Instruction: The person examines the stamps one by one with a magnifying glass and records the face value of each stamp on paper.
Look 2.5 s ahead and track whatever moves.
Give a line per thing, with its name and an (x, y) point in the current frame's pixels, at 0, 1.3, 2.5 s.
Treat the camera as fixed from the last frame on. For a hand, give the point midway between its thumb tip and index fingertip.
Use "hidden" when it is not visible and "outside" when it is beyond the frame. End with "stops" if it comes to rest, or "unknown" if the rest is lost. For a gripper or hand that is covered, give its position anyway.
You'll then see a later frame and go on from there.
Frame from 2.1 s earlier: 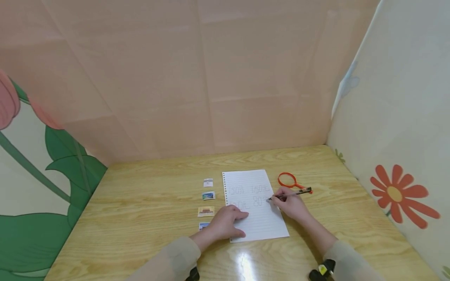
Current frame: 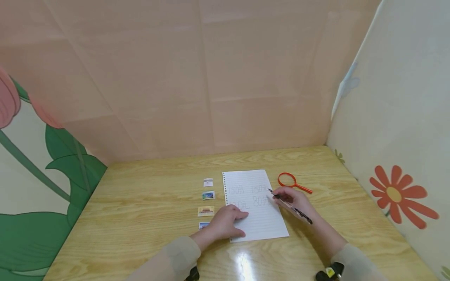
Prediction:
black pen: (290, 206) (304, 206) hidden
right hand: (282, 198) (299, 191) unknown

